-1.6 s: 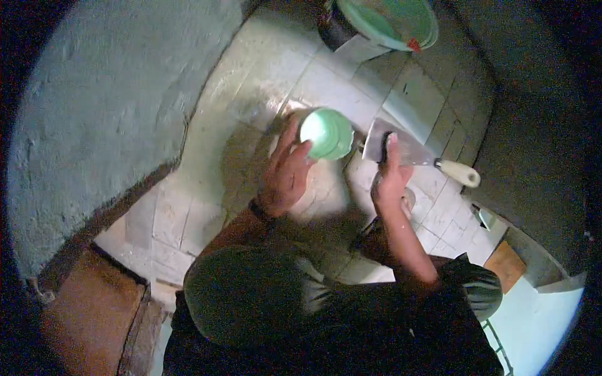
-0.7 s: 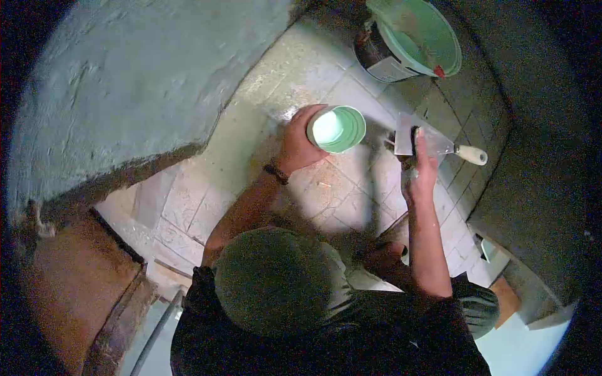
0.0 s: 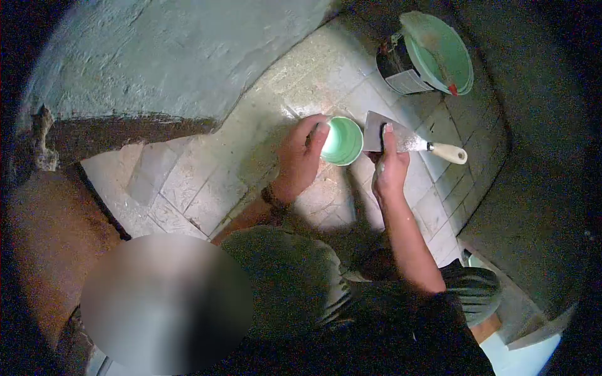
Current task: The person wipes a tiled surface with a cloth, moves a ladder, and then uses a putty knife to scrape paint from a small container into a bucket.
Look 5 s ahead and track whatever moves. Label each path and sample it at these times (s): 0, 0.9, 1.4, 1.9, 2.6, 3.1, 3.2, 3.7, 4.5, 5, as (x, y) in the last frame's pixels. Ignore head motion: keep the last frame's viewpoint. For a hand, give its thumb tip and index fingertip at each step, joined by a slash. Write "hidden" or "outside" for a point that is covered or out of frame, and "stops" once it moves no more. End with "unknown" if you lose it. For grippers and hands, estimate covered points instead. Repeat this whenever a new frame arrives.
small plastic cup with green paint: (340, 140) (335, 155) (334, 129) (331, 129) (335, 140) (333, 142) (335, 141) (335, 135) stops
putty knife with cream handle: (414, 143) (398, 112) (398, 119) (386, 126) (377, 121) (346, 111) (343, 105) (340, 107) (361, 110) (361, 107)
left hand: (324, 130)/(323, 121) (338, 130)/(341, 128) (331, 115)/(334, 105) (335, 135)/(329, 125) (346, 151)/(343, 141) (347, 154)/(344, 142) (348, 153)/(345, 142) (347, 145)/(343, 135) stops
right hand: (391, 126)/(385, 124) (370, 118)/(363, 121) (370, 115)/(360, 119) (351, 138)/(360, 116) (370, 146)/(372, 134) (353, 138)/(350, 130) (350, 137)/(349, 128) (349, 133)/(348, 122) (356, 141)/(362, 135) (352, 137)/(357, 131)

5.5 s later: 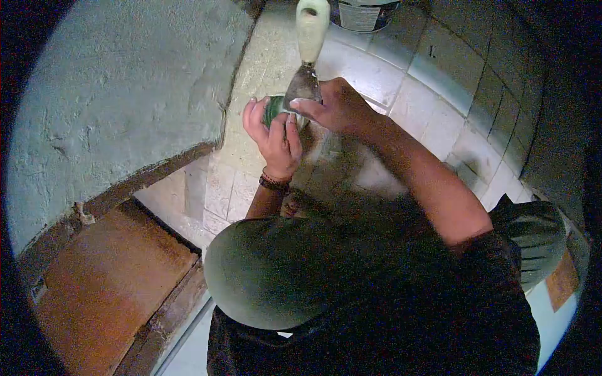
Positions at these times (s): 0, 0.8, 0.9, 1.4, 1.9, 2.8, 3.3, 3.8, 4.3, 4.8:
small plastic cup with green paint: (279, 112) (280, 106) (280, 105) (282, 104) (282, 106) (281, 101) (287, 98) (290, 95) (293, 93) (297, 95)
putty knife with cream handle: (307, 70) (327, 83) (331, 86) (314, 70) (315, 67) (320, 68) (337, 77) (334, 74) (337, 72) (349, 82)
left hand: (292, 118)/(287, 113) (288, 114)/(284, 110) (288, 114)/(284, 110) (289, 112)/(286, 108) (297, 112)/(291, 105) (293, 108)/(289, 104) (295, 107)/(290, 103) (298, 106)/(294, 102) (302, 105)/(298, 102) (304, 103)/(300, 101)
right hand: (293, 107)/(304, 101) (300, 111)/(308, 109) (301, 110)/(307, 107) (294, 98)/(304, 97) (299, 107)/(306, 97) (300, 106)/(309, 103) (305, 107)/(321, 108) (310, 105)/(316, 105) (311, 104)/(313, 88) (316, 102)/(323, 101)

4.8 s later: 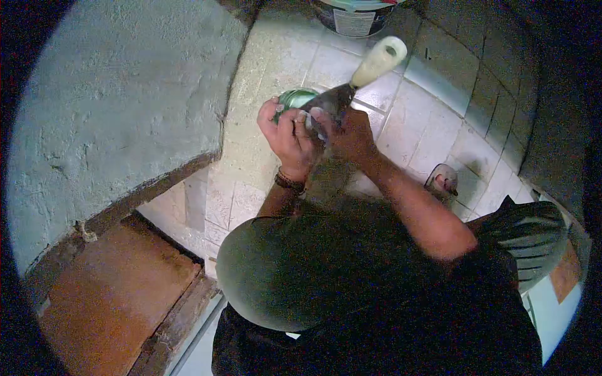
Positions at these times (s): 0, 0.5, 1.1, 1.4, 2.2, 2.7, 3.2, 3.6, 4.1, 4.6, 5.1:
small plastic cup with green paint: (295, 105) (286, 104) (282, 107) (290, 106) (286, 99) (285, 98) (291, 94) (291, 91) (286, 90) (290, 89) (292, 85)
putty knife with cream handle: (347, 90) (328, 72) (327, 69) (350, 88) (354, 78) (352, 78) (363, 85) (361, 68) (363, 81) (365, 76) (367, 70)
left hand: (303, 113)/(299, 111) (298, 117)/(295, 114) (297, 122)/(295, 113) (303, 125)/(301, 118) (302, 113)/(299, 106) (300, 110)/(296, 105) (307, 103)/(300, 96) (303, 107)/(303, 99) (300, 103)/(299, 96) (301, 98)/(300, 93) (302, 93)/(301, 86)
right hand: (315, 111)/(321, 110) (300, 103)/(305, 98) (305, 103)/(313, 100) (317, 111)/(322, 109) (315, 99)/(319, 99) (315, 101)/(316, 99) (327, 100)/(325, 103) (324, 86)/(321, 93) (325, 99)/(324, 99) (324, 91)/(323, 93) (328, 81)/(324, 89)

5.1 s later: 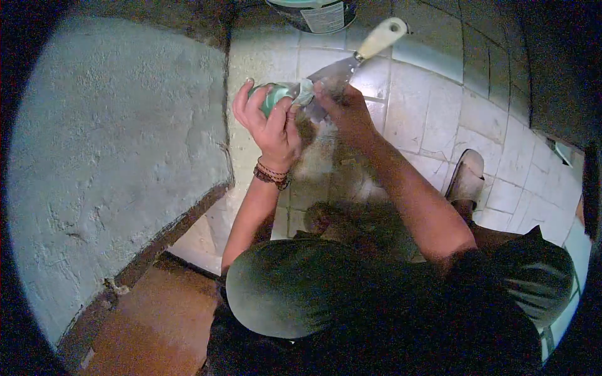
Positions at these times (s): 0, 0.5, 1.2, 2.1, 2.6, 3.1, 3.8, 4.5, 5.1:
small plastic cup with green paint: (280, 100) (280, 96) (290, 88) (288, 80) (290, 83) (289, 85) (291, 86) (298, 88) (301, 75)
putty knife with cream handle: (352, 63) (363, 76) (365, 81) (350, 44) (370, 70) (358, 54) (376, 78) (373, 57) (381, 60)
left hand: (293, 104)/(289, 99) (293, 98)/(288, 95) (308, 93)/(299, 87) (310, 94)/(303, 90) (312, 96)/(308, 89) (316, 100)/(314, 91) (308, 98)/(310, 80) (321, 104)/(278, 93) (319, 80)/(295, 69)
right hand: (315, 86)/(315, 94) (326, 96)/(325, 100) (329, 98)/(326, 98) (321, 66)/(319, 70) (334, 88)/(331, 91) (328, 76)/(326, 81) (342, 91)/(338, 92) (345, 71)/(344, 74) (351, 73)/(346, 77)

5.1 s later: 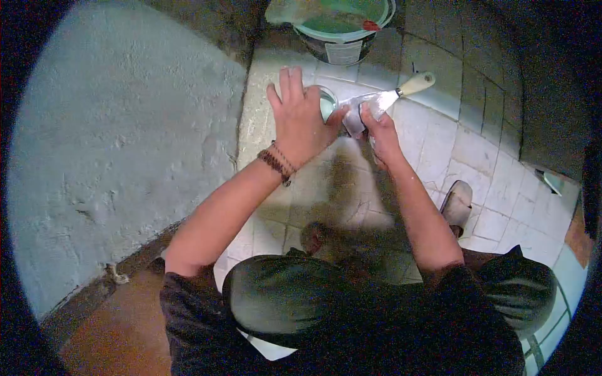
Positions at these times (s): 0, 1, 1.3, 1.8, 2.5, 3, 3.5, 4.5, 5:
small plastic cup with green paint: (322, 103) (337, 97) (335, 92) (339, 90) (341, 91) (340, 91) (342, 92) (346, 82) (368, 86)
putty knife with cream handle: (388, 97) (383, 77) (383, 81) (381, 83) (385, 90) (386, 97) (378, 81) (375, 71) (399, 82)
left hand: (337, 110)/(317, 97) (334, 107)/(337, 101) (338, 101)/(339, 97) (340, 102)/(342, 96) (342, 103)/(343, 96) (342, 101)/(346, 94) (342, 98)/(345, 94) (343, 90)/(342, 84) (372, 101)/(378, 93)
right hand: (362, 106)/(356, 108) (363, 85)/(350, 88) (364, 89)/(353, 93) (358, 97)/(352, 98) (360, 100)/(353, 101) (363, 106)/(354, 106) (354, 100)/(347, 96) (361, 80)/(361, 78) (381, 92)/(379, 86)

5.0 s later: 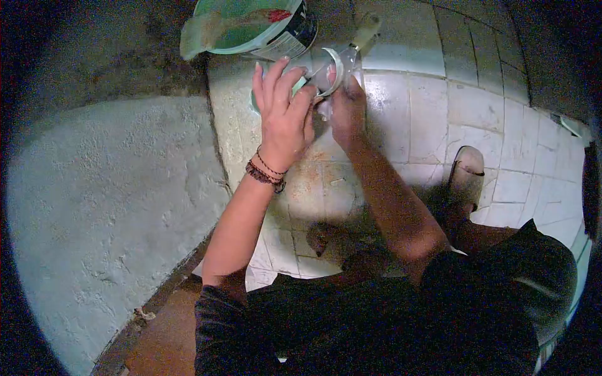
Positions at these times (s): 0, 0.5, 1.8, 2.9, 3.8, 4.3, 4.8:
small plastic cup with green paint: (299, 86) (293, 96) (315, 83) (356, 82) (352, 81) (350, 84) (349, 85)
putty knife with cream handle: (352, 58) (353, 60) (365, 37) (398, 33) (405, 43) (397, 37) (410, 51)
left hand: (311, 101)/(311, 90) (314, 112)/(272, 67) (338, 101)/(301, 68) (367, 94)/(329, 68) (367, 91)/(329, 68) (367, 98)/(327, 72) (366, 91)/(330, 72)
right hand: (332, 79)/(332, 69) (341, 73)/(334, 75) (353, 52)/(351, 51) (385, 46)/(380, 47) (386, 58)/(385, 60) (385, 50)/(379, 55) (390, 61)/(384, 65)

